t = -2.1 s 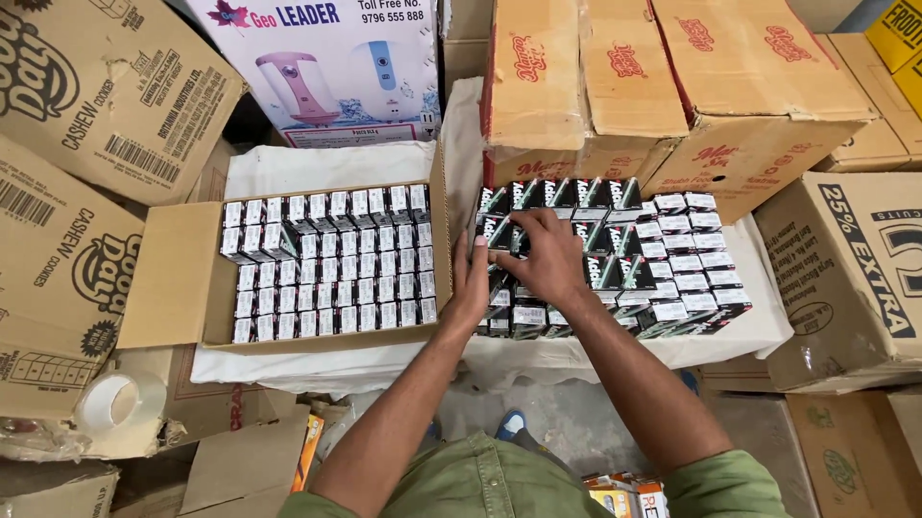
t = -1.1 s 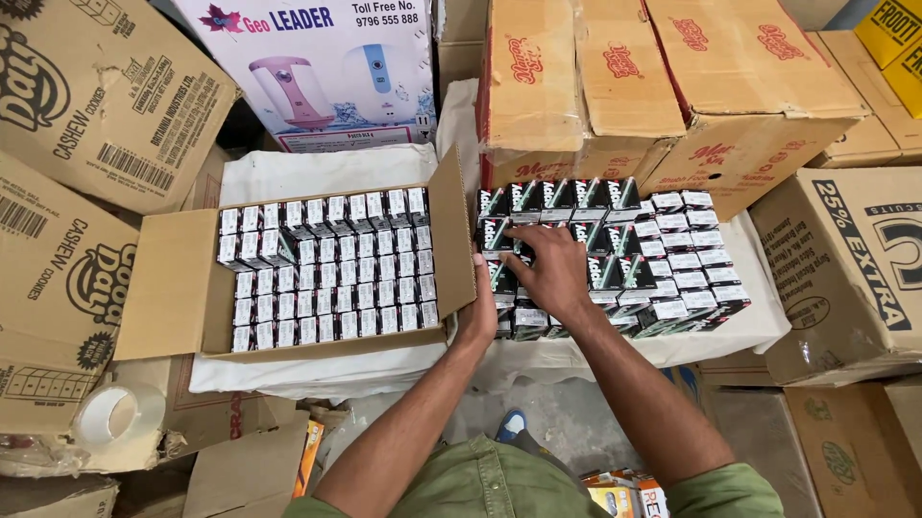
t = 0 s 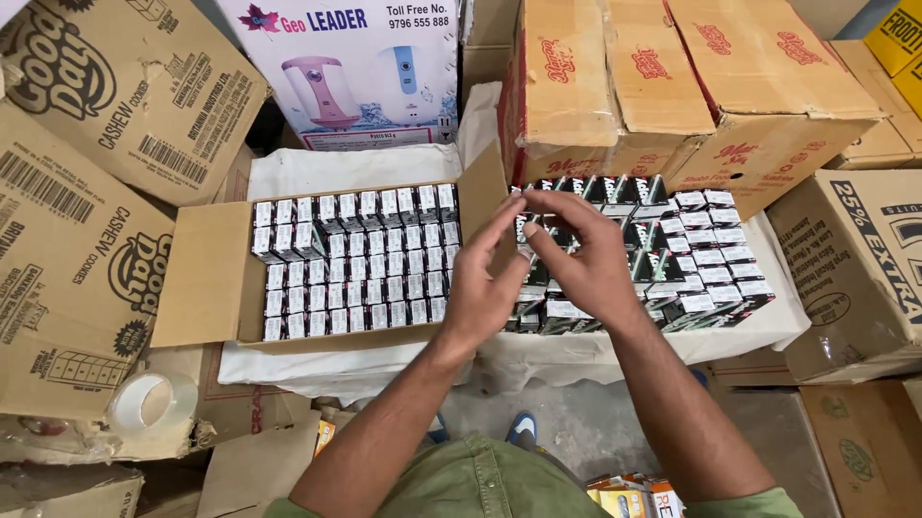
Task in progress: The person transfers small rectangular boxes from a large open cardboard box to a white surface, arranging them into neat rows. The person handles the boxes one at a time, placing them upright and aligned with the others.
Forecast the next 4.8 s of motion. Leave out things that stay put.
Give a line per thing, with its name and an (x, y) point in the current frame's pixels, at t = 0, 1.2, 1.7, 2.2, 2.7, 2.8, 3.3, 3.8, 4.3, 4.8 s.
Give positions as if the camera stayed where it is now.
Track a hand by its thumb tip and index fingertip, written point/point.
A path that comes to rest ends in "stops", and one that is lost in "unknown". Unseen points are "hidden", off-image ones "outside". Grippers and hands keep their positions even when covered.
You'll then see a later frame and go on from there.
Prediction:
small black Addy box: (307, 239) (297, 241) (322, 231) (407, 209) (557, 220) (572, 226) (566, 226) (561, 225) stops
left hand: (524, 260)/(524, 197) (287, 255)/(280, 254) (306, 255)/(298, 236) (385, 221)/(378, 205) (529, 221)/(536, 199) (549, 216)/(556, 204) (567, 191)/(558, 198) (552, 196)/(555, 202) (566, 216)/(563, 169) (422, 235)/(425, 213)
right hand: (530, 226)/(524, 194) (304, 262)/(297, 223) (315, 242)/(330, 216) (404, 242)/(412, 174) (559, 246)/(573, 195) (572, 250)/(586, 202) (569, 245)/(578, 205) (567, 244)/(570, 217) (572, 219)/(570, 198) (432, 247)/(417, 223)

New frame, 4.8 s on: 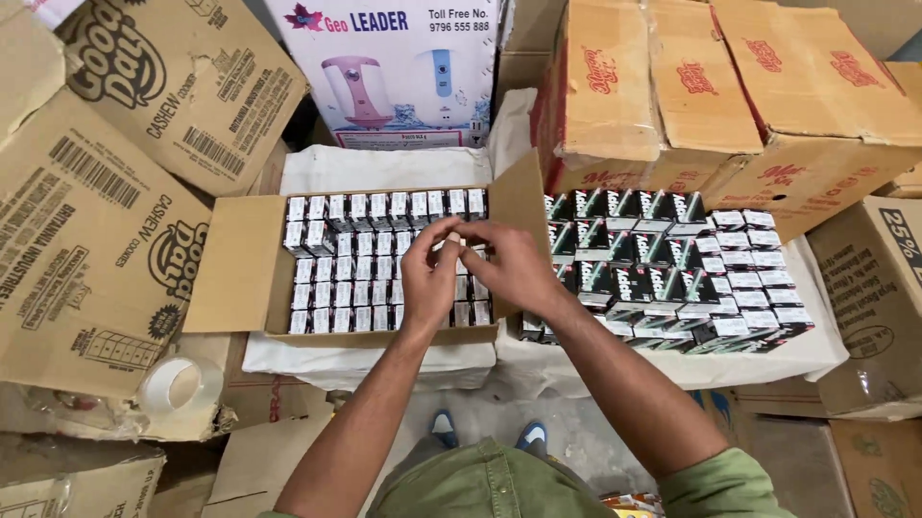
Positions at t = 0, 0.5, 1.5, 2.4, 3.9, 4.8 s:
small black Addy box: (318, 236) (318, 236) (333, 240) (486, 218) (638, 237) (631, 234)
left hand: (455, 238)/(460, 216) (320, 251)/(321, 244) (308, 249)/(310, 245) (474, 232)/(455, 198) (651, 236)/(636, 233) (533, 238)/(541, 216)
right hand: (465, 250)/(452, 226) (359, 262)/(356, 236) (324, 256)/(337, 228) (487, 251)/(504, 188) (639, 262)/(646, 216) (561, 237)/(558, 202)

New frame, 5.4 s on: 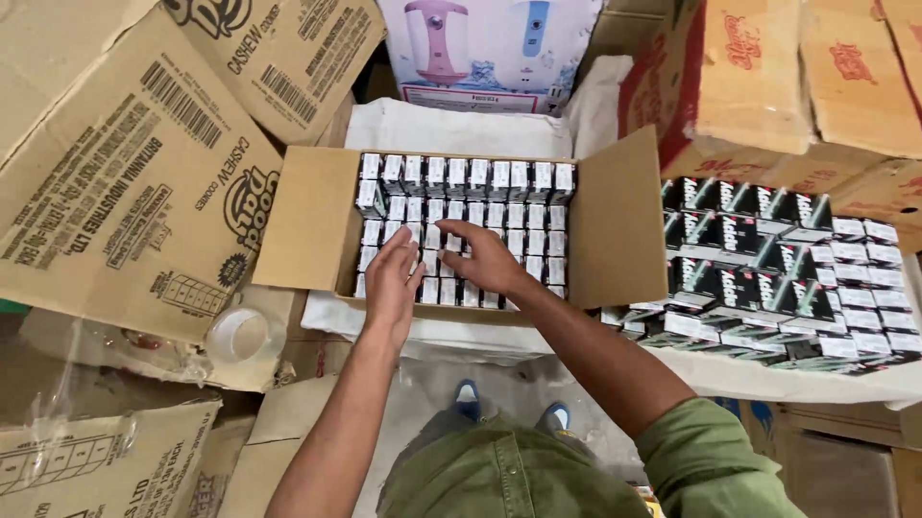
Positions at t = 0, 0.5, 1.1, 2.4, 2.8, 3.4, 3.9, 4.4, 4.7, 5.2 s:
small black Addy box: (369, 196) (372, 196) (378, 207) (590, 241) (755, 263) (834, 258) (802, 251) (797, 246) stops
left hand: (409, 250)/(404, 230) (359, 210)/(356, 211) (373, 217)/(359, 215) (591, 252)/(565, 221) (754, 285)/(732, 250) (889, 314)/(818, 275) (863, 301)/(790, 268) (825, 292)/(819, 276) (818, 303)/(817, 292) (707, 325)/(711, 334)
right hand: (442, 252)/(437, 222) (381, 218)/(377, 184) (380, 223)/(383, 195) (606, 283)/(618, 217) (777, 308)/(813, 245) (856, 292)/(879, 240) (813, 278)/(824, 252) (819, 272)/(830, 253) (839, 280)/(842, 260) (721, 292)/(721, 267)

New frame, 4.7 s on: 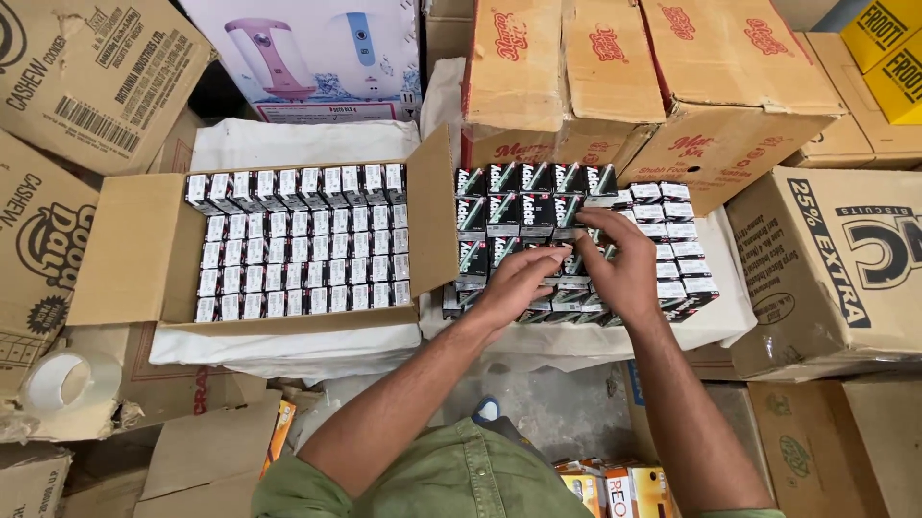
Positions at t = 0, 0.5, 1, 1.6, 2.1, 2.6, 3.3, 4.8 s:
small black Addy box: (393, 180) (393, 180) (393, 180) (396, 181) (395, 203) (391, 230) (544, 270) (605, 215)
left hand: (558, 256)/(570, 246) (454, 288)/(466, 297) (361, 222)/(376, 217) (356, 186)/(383, 198) (372, 211)/(380, 210) (379, 229)/(384, 225) (545, 286)/(526, 269) (591, 266)/(601, 221)
right hand: (579, 233)/(576, 215) (440, 256)/(432, 233) (368, 211)/(365, 182) (395, 191)/(389, 166) (391, 224)/(388, 190) (391, 248)/(379, 206) (544, 306)/(562, 254) (613, 237)/(619, 209)

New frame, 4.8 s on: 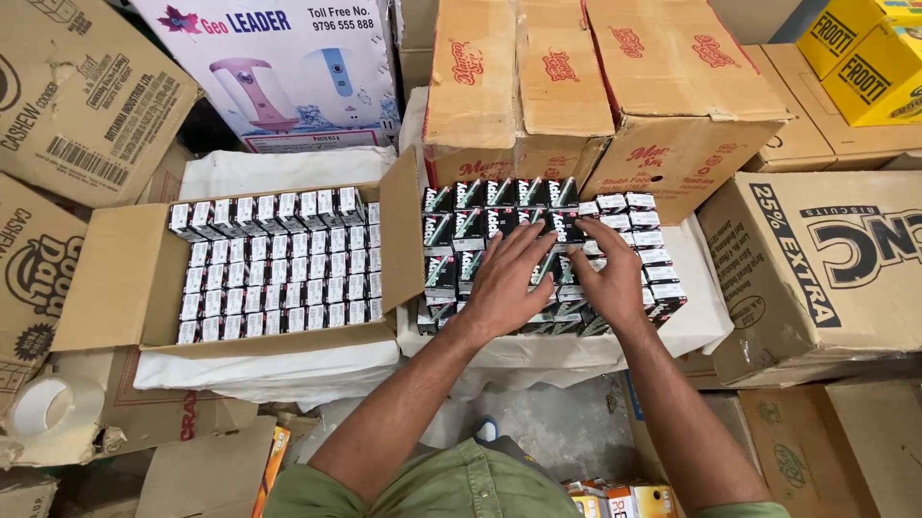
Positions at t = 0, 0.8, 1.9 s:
left hand: (548, 276)/(555, 232) (365, 257)/(374, 217) (332, 255)/(328, 219)
right hand: (570, 247)/(574, 221) (401, 267)/(399, 219) (339, 223)/(336, 191)

